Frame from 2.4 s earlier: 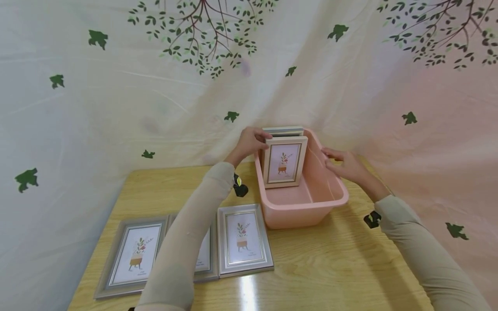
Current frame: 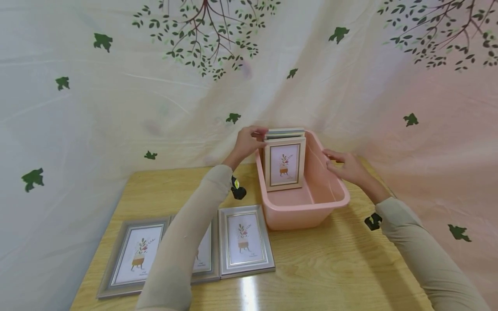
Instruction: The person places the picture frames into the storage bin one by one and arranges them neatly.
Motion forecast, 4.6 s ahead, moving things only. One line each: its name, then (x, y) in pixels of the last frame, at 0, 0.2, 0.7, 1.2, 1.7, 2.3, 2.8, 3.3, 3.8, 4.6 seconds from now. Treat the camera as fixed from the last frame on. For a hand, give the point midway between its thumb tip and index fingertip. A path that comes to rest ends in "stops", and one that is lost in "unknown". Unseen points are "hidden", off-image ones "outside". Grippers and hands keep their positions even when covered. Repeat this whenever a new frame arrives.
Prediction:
left hand: (268, 137) (266, 138) (255, 146) (239, 175) (229, 198) (230, 207) (229, 208) (229, 210) (229, 209) (230, 204)

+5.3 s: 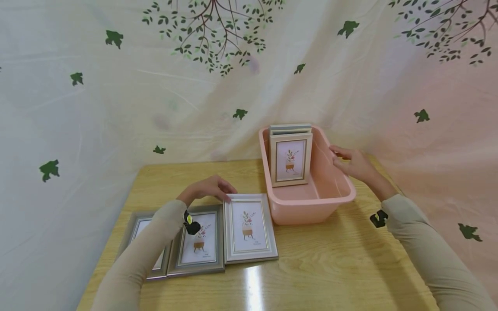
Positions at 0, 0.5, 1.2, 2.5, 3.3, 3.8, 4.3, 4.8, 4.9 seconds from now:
silver-white picture frame: (249, 227) (249, 227) (249, 228) (248, 228) (243, 216) (243, 216) (241, 211) (235, 193) (232, 189)
left hand: (235, 198) (235, 198) (233, 198) (233, 195) (225, 184) (226, 183) (220, 180) (210, 169) (207, 167)

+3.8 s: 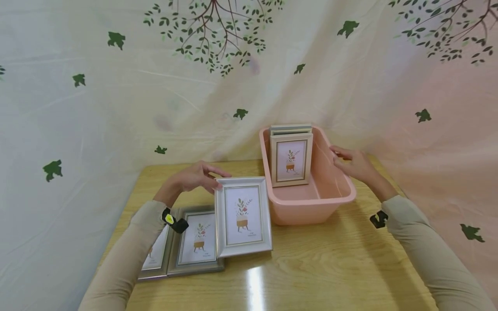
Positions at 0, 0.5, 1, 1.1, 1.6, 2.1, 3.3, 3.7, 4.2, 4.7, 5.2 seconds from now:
silver-white picture frame: (243, 215) (241, 210) (235, 192) (232, 189) (225, 174) (224, 158) (256, 126) (276, 126) (292, 133) (295, 145) (296, 154)
left hand: (226, 182) (221, 179) (210, 169) (208, 167) (199, 154) (197, 134) (227, 99) (249, 98) (269, 106) (276, 120) (279, 130)

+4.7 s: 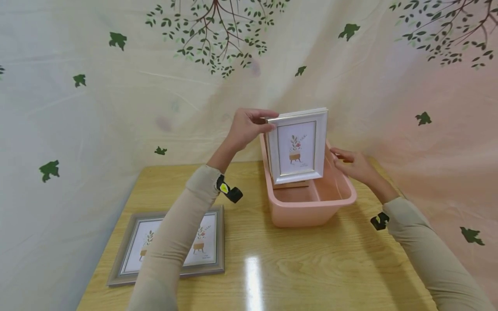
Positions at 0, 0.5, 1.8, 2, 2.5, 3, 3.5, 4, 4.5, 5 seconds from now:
silver-white picture frame: (296, 147) (297, 156) (294, 168) (293, 172) (294, 174) (294, 172) (292, 167) stops
left hand: (278, 121) (280, 131) (279, 150) (279, 154) (282, 158) (282, 156) (281, 151) (279, 148) stops

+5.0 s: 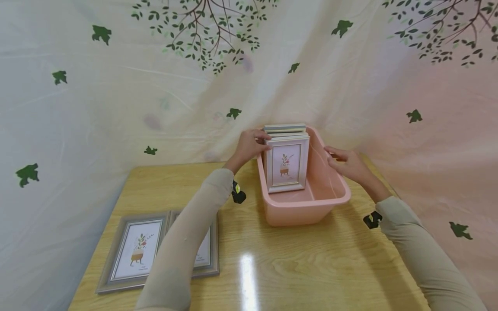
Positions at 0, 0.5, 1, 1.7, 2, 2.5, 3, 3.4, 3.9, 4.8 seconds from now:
left hand: (272, 143) (272, 142) (272, 141) (268, 138) (263, 138) (250, 148) (228, 163) (209, 179) (187, 195) (183, 208)

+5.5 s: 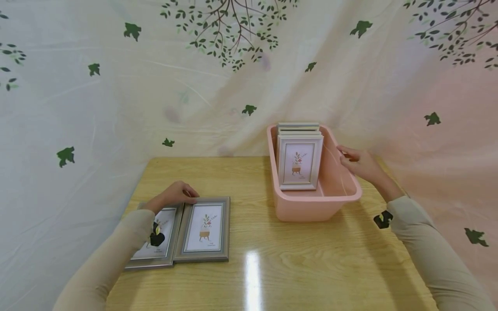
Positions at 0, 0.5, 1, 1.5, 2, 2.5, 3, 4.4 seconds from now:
left hand: (199, 200) (200, 197) (201, 194) (202, 193) (201, 193) (201, 192) (201, 192) (203, 187)

